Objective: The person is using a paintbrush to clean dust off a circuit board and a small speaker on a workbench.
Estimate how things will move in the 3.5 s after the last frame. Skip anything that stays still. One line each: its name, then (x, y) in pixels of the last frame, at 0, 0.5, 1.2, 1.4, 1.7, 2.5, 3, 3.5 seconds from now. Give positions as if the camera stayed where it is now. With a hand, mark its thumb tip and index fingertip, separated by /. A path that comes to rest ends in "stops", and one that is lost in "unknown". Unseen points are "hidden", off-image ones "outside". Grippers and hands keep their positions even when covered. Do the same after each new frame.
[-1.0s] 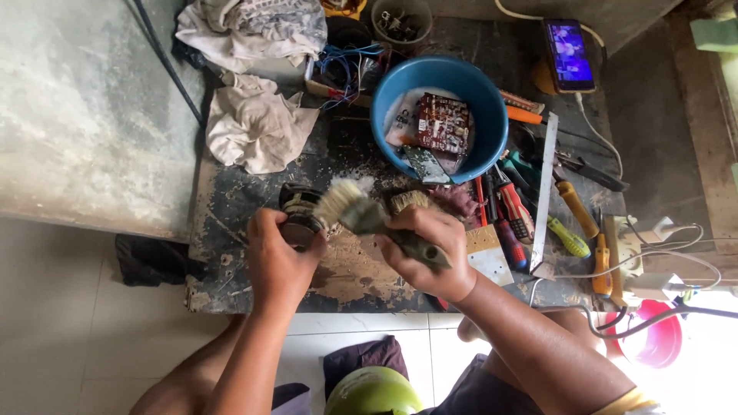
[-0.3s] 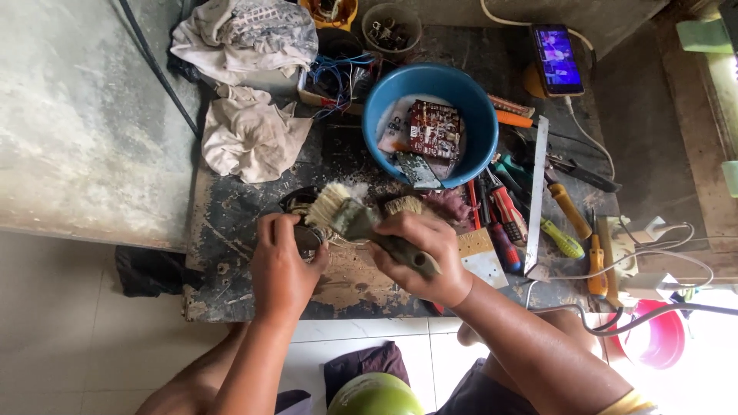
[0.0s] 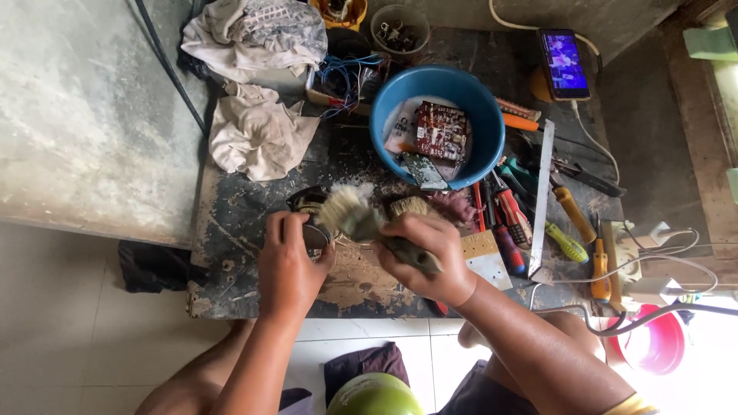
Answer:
paintbrush with dark olive handle: (376, 229) (391, 226) (385, 221) (398, 221) (394, 218) (419, 191) (405, 220) (414, 212)
small black speaker: (312, 221) (318, 219) (324, 219) (326, 216) (329, 213) (342, 217) (345, 227) (348, 236)
left hand: (326, 248)/(305, 220) (324, 252)/(317, 225) (334, 250)/(334, 229) (337, 250)/(335, 224) (334, 250)/(338, 223) (339, 245)/(340, 216) stops
right hand: (373, 243)/(379, 237) (395, 250)/(398, 241) (388, 236)/(389, 230) (396, 235)/(400, 228) (394, 233)/(397, 227) (427, 205)/(422, 190) (407, 229)/(401, 218) (432, 222)/(420, 218)

